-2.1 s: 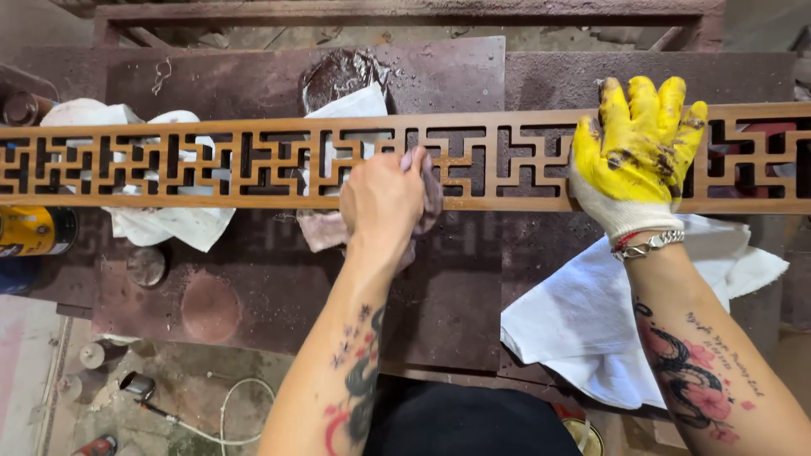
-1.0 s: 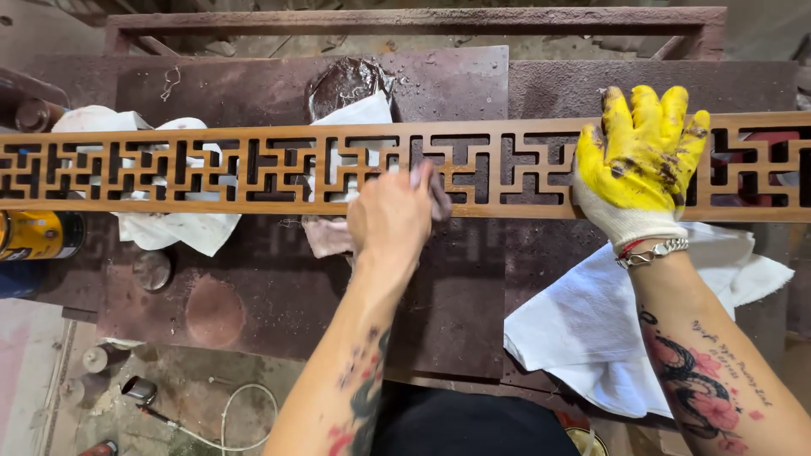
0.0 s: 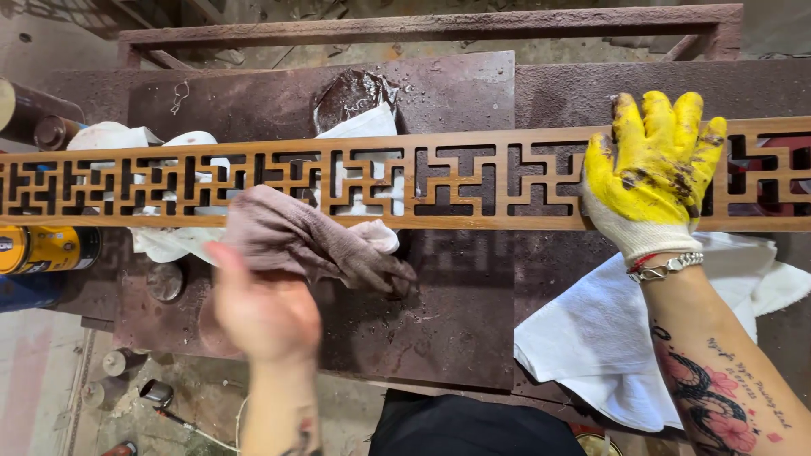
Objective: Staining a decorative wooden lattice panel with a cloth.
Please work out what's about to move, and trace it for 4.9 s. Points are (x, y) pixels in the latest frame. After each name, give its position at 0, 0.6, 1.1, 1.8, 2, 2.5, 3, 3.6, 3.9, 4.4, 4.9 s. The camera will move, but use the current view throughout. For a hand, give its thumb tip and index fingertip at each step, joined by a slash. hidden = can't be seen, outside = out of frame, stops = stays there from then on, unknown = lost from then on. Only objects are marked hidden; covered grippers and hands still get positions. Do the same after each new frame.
stained pinkish-brown rag: (304, 243) (374, 170) (368, 169) (373, 163) (387, 193) (401, 195) (396, 178) (400, 181) (401, 159) (395, 226) (392, 229)
left hand: (236, 242)/(282, 207) (407, 197)/(389, 174) (395, 185)/(378, 173) (398, 184)/(389, 174) (407, 219)/(399, 188) (436, 211)/(411, 178) (424, 195)/(403, 160) (425, 200)/(408, 169) (426, 169)/(412, 160) (422, 242)/(410, 206) (418, 248)/(411, 214)

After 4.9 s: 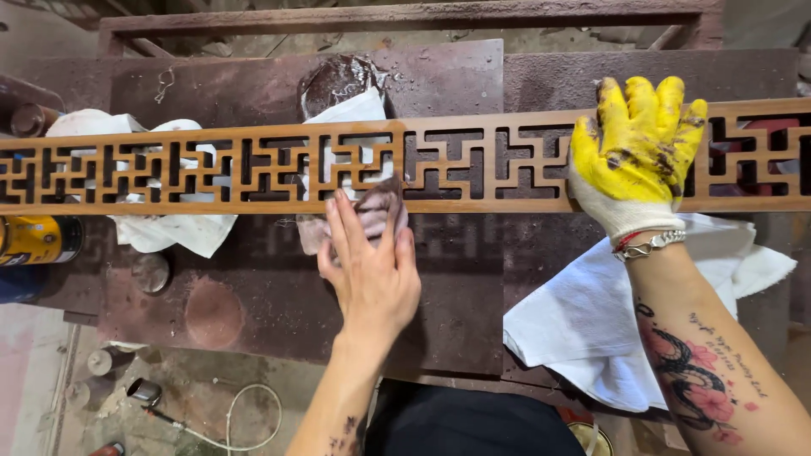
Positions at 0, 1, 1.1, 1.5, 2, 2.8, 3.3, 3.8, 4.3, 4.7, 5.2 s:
stained pinkish-brown rag: (379, 215) (386, 200) (388, 189) (390, 190) (405, 188) (383, 194) (407, 189) (394, 193) (402, 195) (300, 267) (362, 176)
left hand: (406, 234)/(399, 200) (410, 212)/(394, 189) (410, 209)/(393, 193) (410, 213)/(398, 184) (409, 208)/(410, 178) (396, 212)/(386, 187) (415, 207)/(420, 161) (404, 213)/(408, 180) (409, 216)/(409, 182) (256, 273)/(279, 257) (411, 200)/(383, 173)

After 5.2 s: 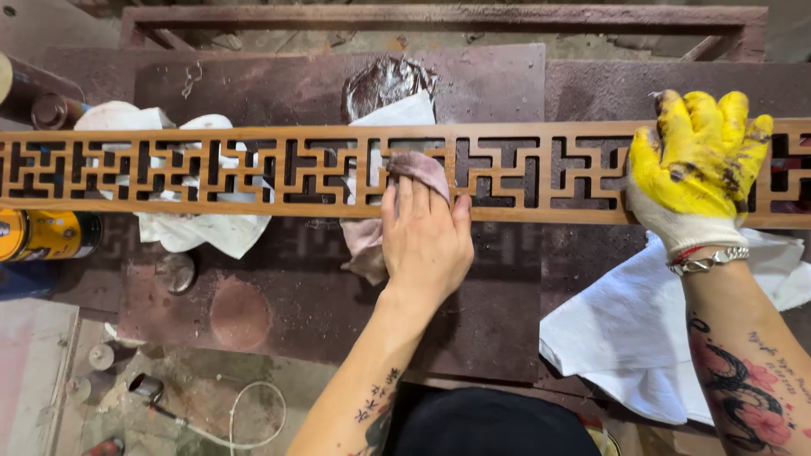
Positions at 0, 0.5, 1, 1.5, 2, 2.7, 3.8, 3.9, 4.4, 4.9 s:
stained pinkish-brown rag: (413, 180) (419, 182) (419, 178) (419, 166) (424, 194) (413, 265) (91, 298) (103, 243) (470, 157) (251, 124)
left hand: (465, 207)/(433, 178) (476, 204)/(429, 176) (477, 199)/(434, 176) (476, 196)/(431, 165) (475, 214)/(438, 187) (413, 285)/(412, 264) (56, 297)/(78, 289) (88, 228)/(81, 217) (514, 146)/(521, 152) (267, 122)/(281, 132)
right hand: (645, 136)/(660, 104) (642, 136)/(663, 101) (648, 135)/(661, 103) (645, 132)/(664, 100) (645, 133)/(663, 99) (640, 133)/(660, 100) (662, 129)/(676, 97) (666, 134)/(680, 98) (652, 137)/(671, 99) (642, 133)/(662, 95)

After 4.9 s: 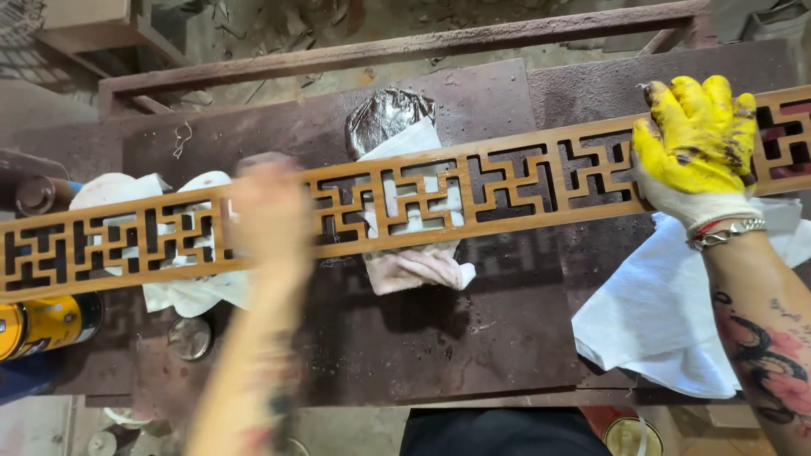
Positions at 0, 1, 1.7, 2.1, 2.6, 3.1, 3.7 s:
stained pinkish-brown rag: (264, 175) (487, 140) (427, 210) (514, 189) (325, 214) (571, 144) (599, 182)
left hand: (280, 170)/(293, 178) (487, 135)/(490, 142) (457, 198)/(454, 193) (539, 209)/(543, 195) (317, 203)/(307, 210) (605, 140)/(586, 144) (633, 168)/(620, 167)
right hand: (642, 127)/(652, 91) (646, 129)/(647, 94) (651, 133)/(648, 98) (651, 130)/(650, 98) (733, 147)/(745, 98) outside (787, 109)/(772, 95)

